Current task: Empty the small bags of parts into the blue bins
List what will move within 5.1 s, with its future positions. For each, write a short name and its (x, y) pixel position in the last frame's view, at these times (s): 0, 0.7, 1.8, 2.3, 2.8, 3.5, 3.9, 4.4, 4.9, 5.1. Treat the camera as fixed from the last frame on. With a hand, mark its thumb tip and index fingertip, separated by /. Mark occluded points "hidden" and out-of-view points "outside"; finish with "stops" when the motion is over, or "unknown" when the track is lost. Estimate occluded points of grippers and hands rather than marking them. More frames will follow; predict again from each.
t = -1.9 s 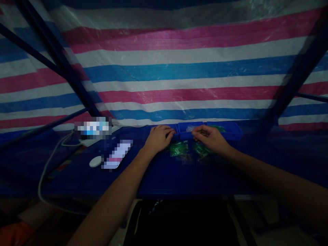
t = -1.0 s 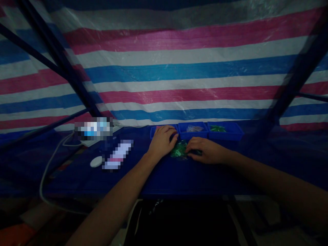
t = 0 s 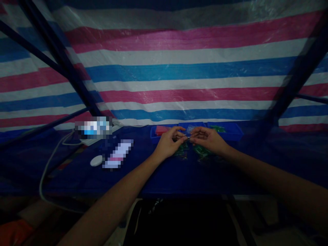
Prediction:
small clear bag of gray parts: (188, 137) (189, 138) hidden (187, 138) (187, 138) (190, 133) (190, 134) (189, 132) (196, 117) (196, 119)
left hand: (187, 139)/(186, 130) (189, 142)/(187, 132) (199, 173)/(205, 163) unknown
right hand: (191, 140)/(192, 134) (192, 141)/(192, 134) (193, 138)/(192, 134) (193, 138)/(192, 135) (193, 138)/(192, 136) (194, 134)/(195, 129) (194, 136)/(194, 131) (195, 134)/(191, 132) (198, 130)/(196, 116) (196, 135)/(194, 118)

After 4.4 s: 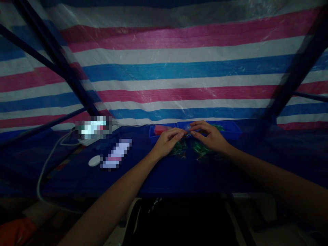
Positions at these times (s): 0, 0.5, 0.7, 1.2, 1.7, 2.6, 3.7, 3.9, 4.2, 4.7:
small clear bag of gray parts: (188, 131) (194, 116) (194, 118) hidden hidden hidden hidden hidden hidden hidden
small bag of green parts: (179, 146) (179, 146) (179, 146) (179, 146) (178, 144) (186, 136) (187, 130) (187, 132) (184, 131) (181, 131)
left hand: (183, 134)/(188, 134) (176, 128)/(179, 127) (175, 131)/(180, 132) (173, 132)/(179, 136) (176, 131)/(181, 131) (187, 140)/(186, 133) (185, 135)/(186, 130) (185, 134)/(188, 132) (183, 134)/(182, 130) (183, 134)/(186, 130)
right hand: (193, 133)/(190, 131) (197, 129)/(194, 115) (194, 135)/(192, 117) (193, 139)/(189, 137) (187, 149)/(177, 144) (189, 141)/(188, 130) (191, 134)/(192, 131) (191, 138)/(189, 134) (190, 137)/(187, 133) (192, 133)/(188, 130)

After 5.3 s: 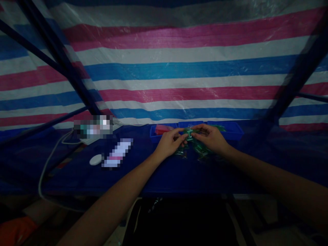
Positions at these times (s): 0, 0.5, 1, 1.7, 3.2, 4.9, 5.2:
small bag of green parts: (188, 133) (190, 132) (187, 135) (188, 132) (184, 129) (216, 125) hidden
left hand: (188, 137)/(189, 130) (185, 135)/(188, 131) (191, 141)/(188, 137) (187, 136)/(190, 132) (187, 136)/(188, 131) (187, 140)/(189, 141) (188, 139)/(190, 139)
right hand: (192, 136)/(191, 130) (197, 133)/(194, 133) (195, 137)/(191, 138) (192, 138)/(192, 131) (194, 136)/(188, 132) (212, 124)/(214, 123) (199, 135)/(194, 130)

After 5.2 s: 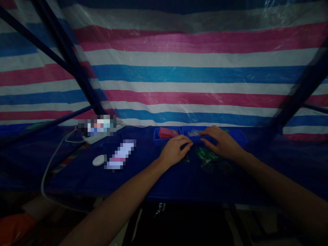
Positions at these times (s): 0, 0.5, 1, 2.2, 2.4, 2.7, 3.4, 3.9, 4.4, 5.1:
small bag of green parts: hidden hidden (186, 152) (196, 140) (194, 139) (195, 136) (193, 138) (195, 139) (193, 138) (190, 141)
left hand: (192, 145)/(195, 145) (189, 148)/(194, 146) (184, 146)/(192, 144) (193, 144)/(194, 137) (188, 138)/(196, 137) (192, 141)/(191, 137) (193, 144)/(194, 140) (191, 142)/(194, 137) (197, 149)/(194, 144) (190, 144)/(192, 144)
right hand: (204, 141)/(199, 136) (197, 160)/(188, 154) (195, 159)/(187, 153) (201, 141)/(201, 136) (202, 143)/(200, 142) (200, 142)/(202, 132) (199, 143)/(199, 133) (200, 142)/(200, 139) (202, 144)/(197, 147) (198, 144)/(196, 137)

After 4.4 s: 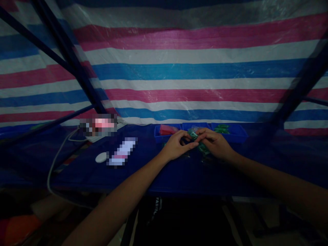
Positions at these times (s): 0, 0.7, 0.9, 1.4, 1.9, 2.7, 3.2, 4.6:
small bag of green parts: (193, 134) (190, 137) (192, 137) (216, 121) (221, 127) hidden hidden hidden
small bag of green parts: hidden hidden hidden (203, 146) (203, 146) (203, 146) (199, 147) (196, 137)
left hand: (197, 145)/(193, 140) (190, 140)/(192, 139) (193, 141)/(193, 142) (197, 149)/(198, 143) (196, 150)/(199, 145) (200, 158)/(204, 150) (198, 155)/(201, 148) (194, 142)/(193, 131)
right hand: (202, 139)/(197, 143) (198, 139)/(196, 133) (196, 142)/(195, 131) (216, 121)/(211, 120) (212, 125)/(216, 129) (204, 135)/(200, 129) (202, 137)/(199, 130) (199, 139)/(198, 131)

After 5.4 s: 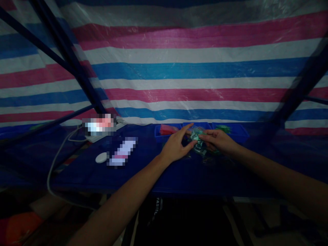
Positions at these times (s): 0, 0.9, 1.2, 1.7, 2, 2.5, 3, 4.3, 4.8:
small bag of green parts: (196, 137) (196, 133) (197, 134) (197, 131) (192, 134) (193, 135) (198, 135) (195, 139) (221, 118)
left hand: (196, 143)/(195, 125) (194, 137)/(191, 141) (195, 139)/(194, 137) (192, 137)/(193, 135) (198, 144)/(199, 139) (193, 140)/(193, 142) (194, 138)/(195, 134) (196, 143)/(197, 143) (197, 145)/(198, 144)
right hand: (200, 137)/(204, 141) (202, 135)/(203, 137) (200, 137)/(204, 138) (205, 136)/(198, 128) (203, 141)/(194, 140) (202, 137)/(200, 130) (201, 138)/(201, 132) (199, 143)/(196, 133) (220, 119)/(218, 115)

